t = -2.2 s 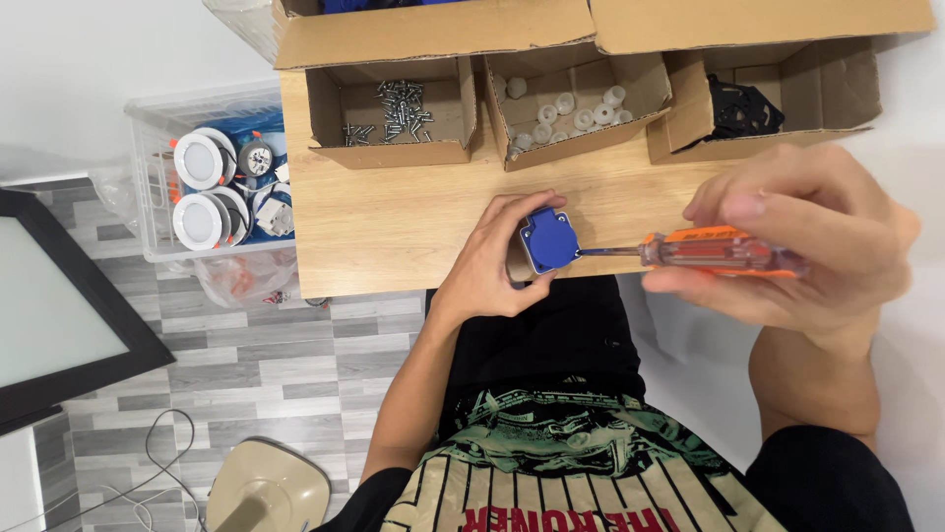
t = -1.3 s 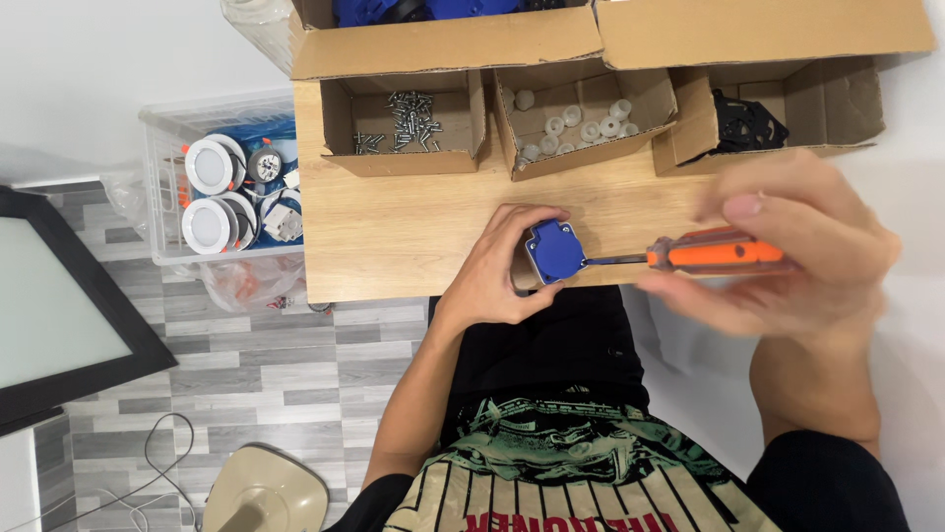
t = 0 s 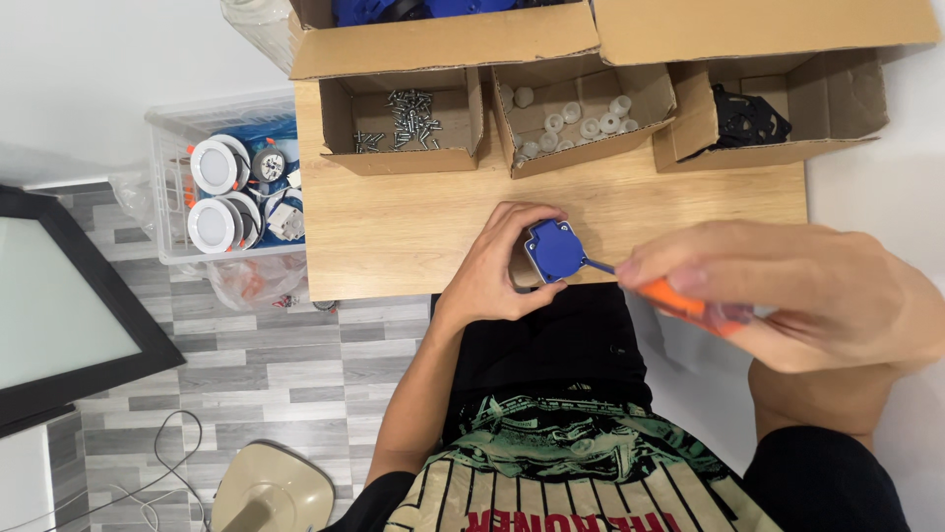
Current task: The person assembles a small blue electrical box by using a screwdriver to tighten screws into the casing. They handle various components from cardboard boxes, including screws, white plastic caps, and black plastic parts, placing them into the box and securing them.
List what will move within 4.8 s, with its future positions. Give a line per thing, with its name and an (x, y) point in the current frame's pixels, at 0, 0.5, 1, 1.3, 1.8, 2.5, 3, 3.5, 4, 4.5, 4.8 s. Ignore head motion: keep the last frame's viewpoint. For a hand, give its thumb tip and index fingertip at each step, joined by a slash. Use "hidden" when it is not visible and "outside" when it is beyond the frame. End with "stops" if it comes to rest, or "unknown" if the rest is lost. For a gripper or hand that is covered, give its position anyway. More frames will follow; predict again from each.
orange-handled screwdriver: (667, 293) (666, 273) (671, 273) (656, 274) (660, 276) (654, 273) (665, 255) (661, 277) (668, 285) (658, 266) (651, 235)
left hand: (564, 284)/(562, 219) (566, 285)/(562, 218) (567, 285)/(562, 217) (567, 284)/(563, 217) (569, 285)/(565, 218) (572, 286)/(563, 218) (572, 285)/(565, 218) (572, 287)/(563, 219) (576, 288)/(564, 217) stops
right hand: (711, 293)/(676, 280) (588, 290)/(673, 234) (641, 310)/(666, 255) (599, 317)/(635, 249) (686, 287)/(634, 254) (610, 321)/(649, 236) (602, 274)/(667, 206) (688, 280)/(652, 244) (624, 316)/(651, 265) (632, 277)/(651, 251) (606, 240)/(648, 192)

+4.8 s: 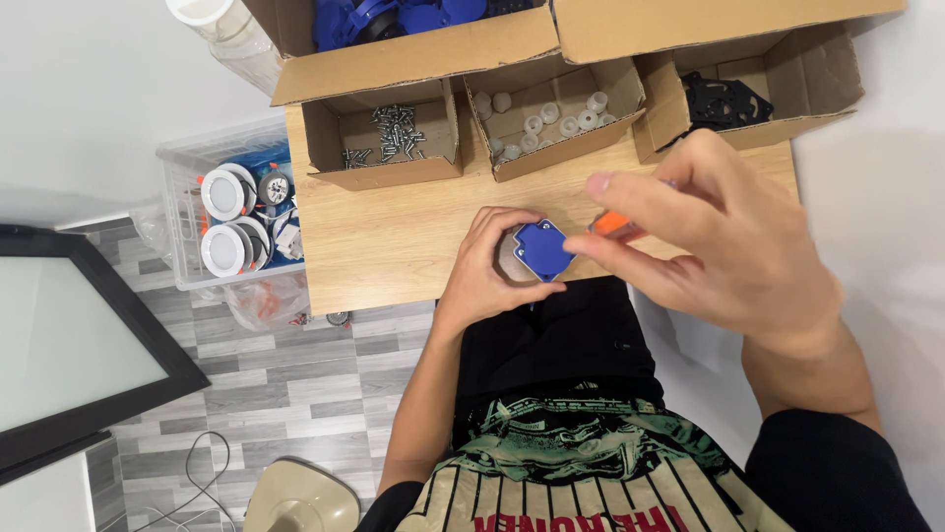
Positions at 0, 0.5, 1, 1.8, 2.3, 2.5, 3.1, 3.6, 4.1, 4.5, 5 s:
orange-handled screwdriver: (611, 226) (621, 231) (735, 241) (494, 130) (491, 138) (494, 133) (672, 234) (670, 314) (687, 339) (687, 340) (677, 356)
small metal screw: hidden hidden hidden hidden hidden (376, 115) (480, 223) (487, 324) (492, 348) (501, 352) (511, 356)
left hand: (566, 290)/(540, 220) (582, 277)/(520, 237) (579, 275)/(523, 234) (564, 265)/(518, 223) (562, 266)/(520, 225) (565, 266)/(517, 224) (491, 290)/(467, 248) (492, 327)/(476, 307) (492, 350)/(488, 347) (498, 355)/(494, 353) (509, 355)/(507, 354)
right hand: (572, 235)/(602, 186) (566, 219)/(595, 212) (796, 252)/(803, 225) (526, 152)/(559, 129) (523, 161)/(546, 141) (541, 154)/(565, 121) (766, 245)/(824, 219) (760, 320)/(824, 311) (787, 356)/(849, 342) (781, 356)/(845, 340) (745, 379)/(804, 367)

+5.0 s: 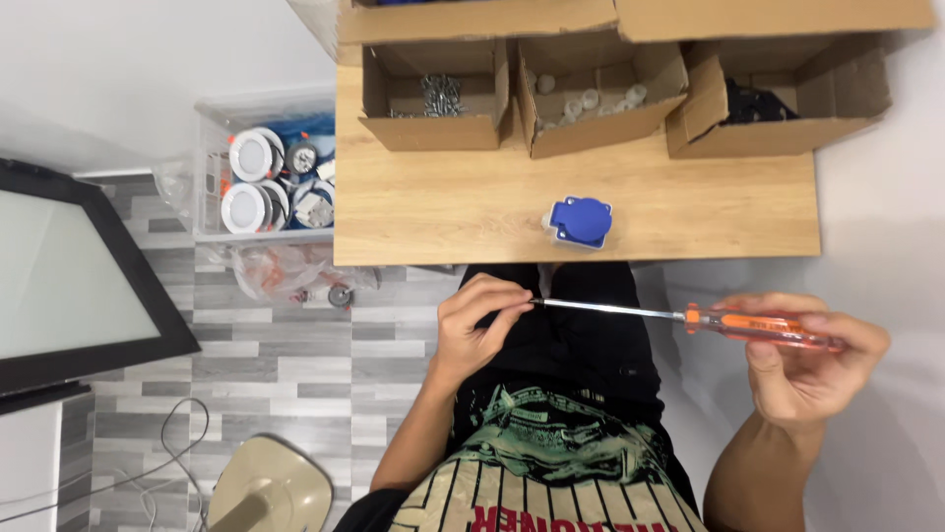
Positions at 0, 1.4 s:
orange-handled screwdriver: (691, 318) (781, 273)
small metal screw: (532, 301) (636, 282)
left hand: (530, 302)/(529, 298) (564, 264)/(612, 216)
right hand: (755, 341)/(814, 328) (828, 287)/(927, 240)

